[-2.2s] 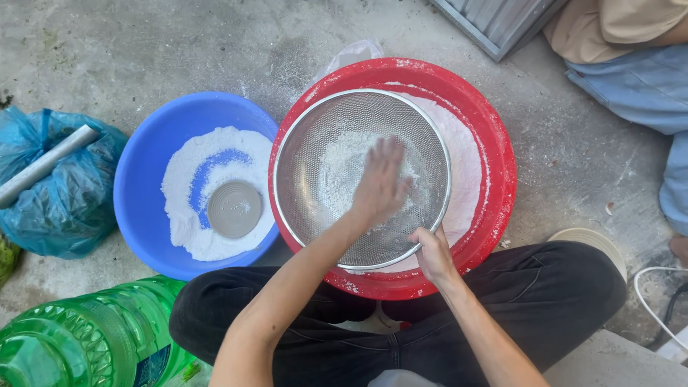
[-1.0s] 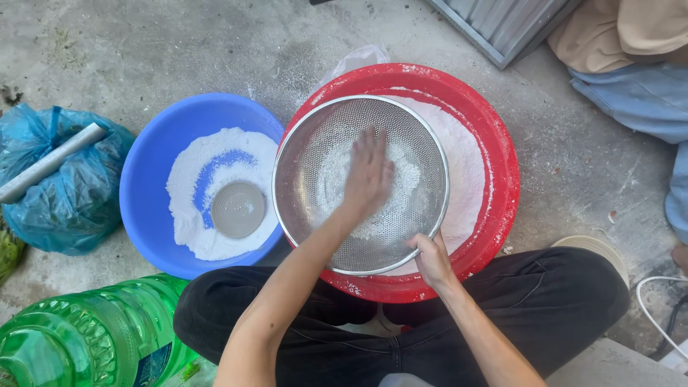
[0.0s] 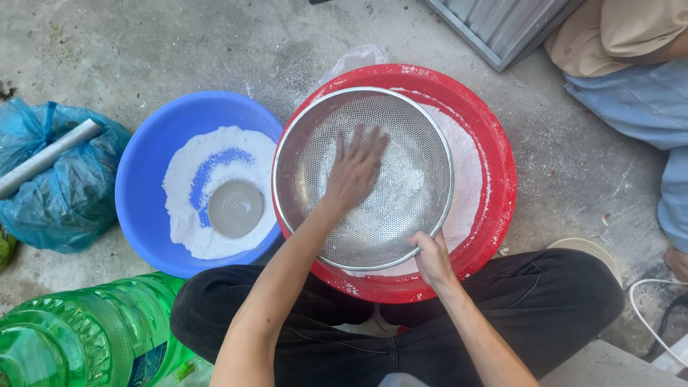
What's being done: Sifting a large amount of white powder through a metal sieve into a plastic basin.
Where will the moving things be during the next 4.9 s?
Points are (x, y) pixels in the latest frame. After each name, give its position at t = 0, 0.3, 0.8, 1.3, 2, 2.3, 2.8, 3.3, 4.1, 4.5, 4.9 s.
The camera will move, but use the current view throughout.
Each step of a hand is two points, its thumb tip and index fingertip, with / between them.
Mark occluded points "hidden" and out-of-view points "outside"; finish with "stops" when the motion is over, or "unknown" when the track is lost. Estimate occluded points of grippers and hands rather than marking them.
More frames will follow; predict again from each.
left hand: (383, 165)/(393, 137) (421, 182)/(412, 149) (368, 150)/(361, 120) (385, 167)/(392, 136) (370, 160)/(372, 147) (425, 185)/(415, 151) (396, 172)/(390, 138) (370, 158)/(365, 129) (411, 180)/(405, 146) (375, 154)/(378, 134) (417, 176)/(418, 143)

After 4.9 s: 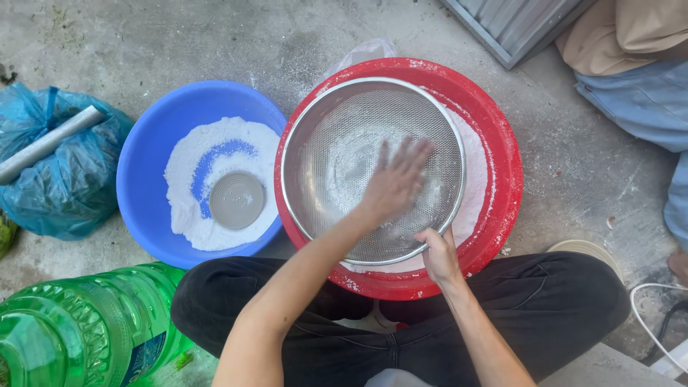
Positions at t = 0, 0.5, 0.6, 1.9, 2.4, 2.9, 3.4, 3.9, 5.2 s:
left hand: (424, 175)/(427, 141) (425, 189)/(428, 156) (425, 192)/(432, 160) (419, 222)/(431, 180) (428, 170)/(421, 162) (404, 146)/(398, 115) (396, 145)/(386, 110) (392, 159)/(401, 144) (413, 158)/(416, 122)
right hand: (420, 236)/(421, 207) (420, 235)/(421, 208) (421, 235)/(422, 208) (422, 233)/(420, 215) (416, 235)/(414, 222) (412, 238)/(408, 227) (413, 237)/(410, 221) (419, 233)/(417, 216) (417, 236)/(416, 216)

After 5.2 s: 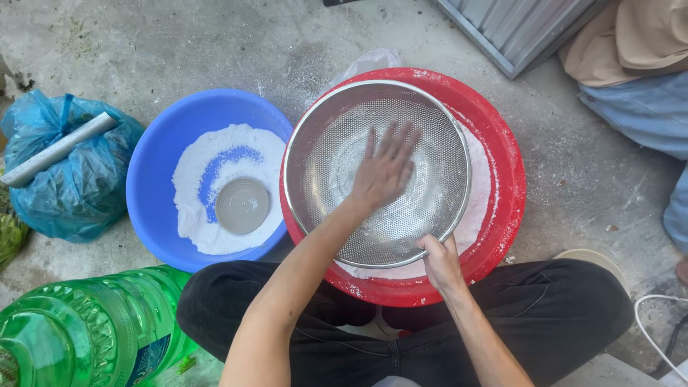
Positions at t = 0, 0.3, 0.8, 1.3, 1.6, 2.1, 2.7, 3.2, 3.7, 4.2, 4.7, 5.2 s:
left hand: (416, 164)/(418, 128) (426, 192)/(425, 156) (399, 149)/(393, 116) (401, 153)/(402, 121) (424, 194)/(425, 161) (412, 159)/(398, 125) (394, 153)/(389, 120) (395, 161)/(398, 127) (431, 204)/(434, 165) (414, 211)/(422, 177) (388, 168)/(385, 130) (394, 160)/(397, 125)

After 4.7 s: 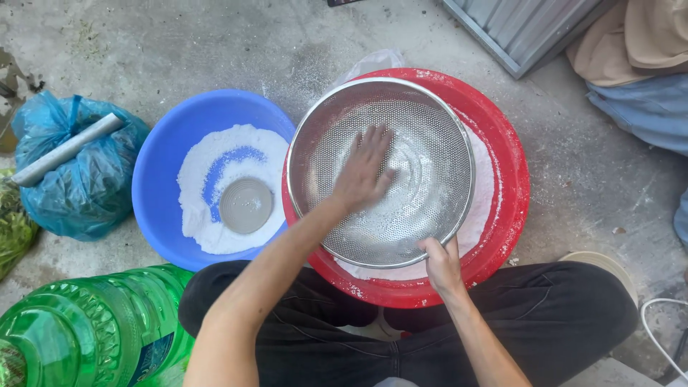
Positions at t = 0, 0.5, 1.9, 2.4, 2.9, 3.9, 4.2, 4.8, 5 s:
left hand: (394, 169)/(390, 131) (399, 161)/(402, 126) (430, 166)/(427, 130) (411, 186)/(415, 155) (391, 188)/(410, 164) (416, 186)/(434, 162) (391, 182)/(399, 153) (404, 197)/(422, 177) (422, 208)/(443, 186)
right hand: (422, 242)/(422, 224) (426, 243)/(425, 227) (425, 239)/(424, 232) (426, 238)/(432, 212) (424, 240)/(429, 214) (425, 240)/(427, 218) (426, 239)/(432, 209) (424, 240)/(426, 214) (423, 241)/(427, 214)

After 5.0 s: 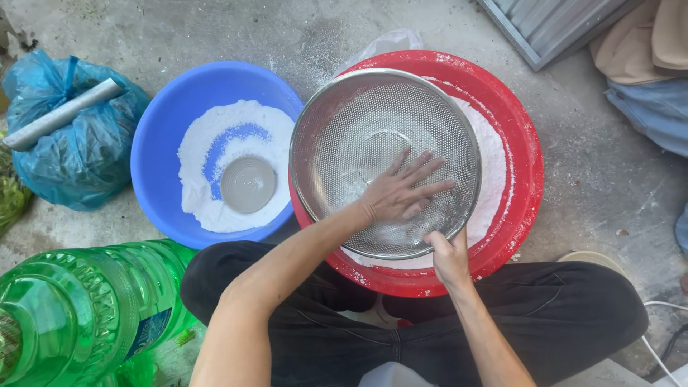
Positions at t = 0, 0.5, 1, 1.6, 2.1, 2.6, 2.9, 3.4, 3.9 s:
round metal sieve: (385, 163) (388, 164) (384, 165) (381, 169) (394, 153) (405, 148) (406, 146) (400, 150) (398, 158)
left hand: (430, 203)/(453, 181) (436, 200)/(452, 173) (382, 182)/(406, 168) (436, 178)/(448, 147) (386, 165)/(371, 160) (411, 183)/(416, 195) (396, 153)/(397, 143) (404, 128)/(397, 88) (425, 147)/(441, 117)

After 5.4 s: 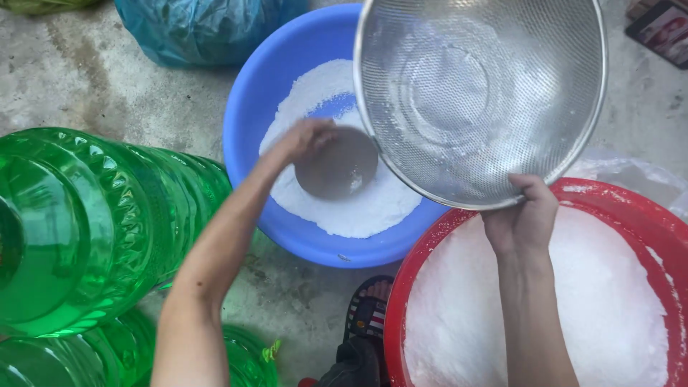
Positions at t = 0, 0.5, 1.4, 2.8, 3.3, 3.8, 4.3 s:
round metal sieve: (477, 86) (459, 94) (483, 88) (506, 71) (423, 96) (409, 106) (494, 81)
small beige bowl: (335, 162) (301, 125) (336, 115) (356, 178) (329, 149) (385, 82) (290, 149)
left hand: (330, 134)/(335, 128) (289, 112)/(296, 110) (316, 103)/(315, 105) (335, 161)/(338, 161) (293, 136)/(297, 135) (358, 108)/(364, 80) (258, 147)/(261, 145)
right hand: (517, 178)/(506, 150) (504, 179)/(491, 160) (527, 170)/(509, 152) (519, 157)/(533, 132) (467, 164)/(477, 137) (458, 178)/(457, 158) (512, 172)/(518, 150)

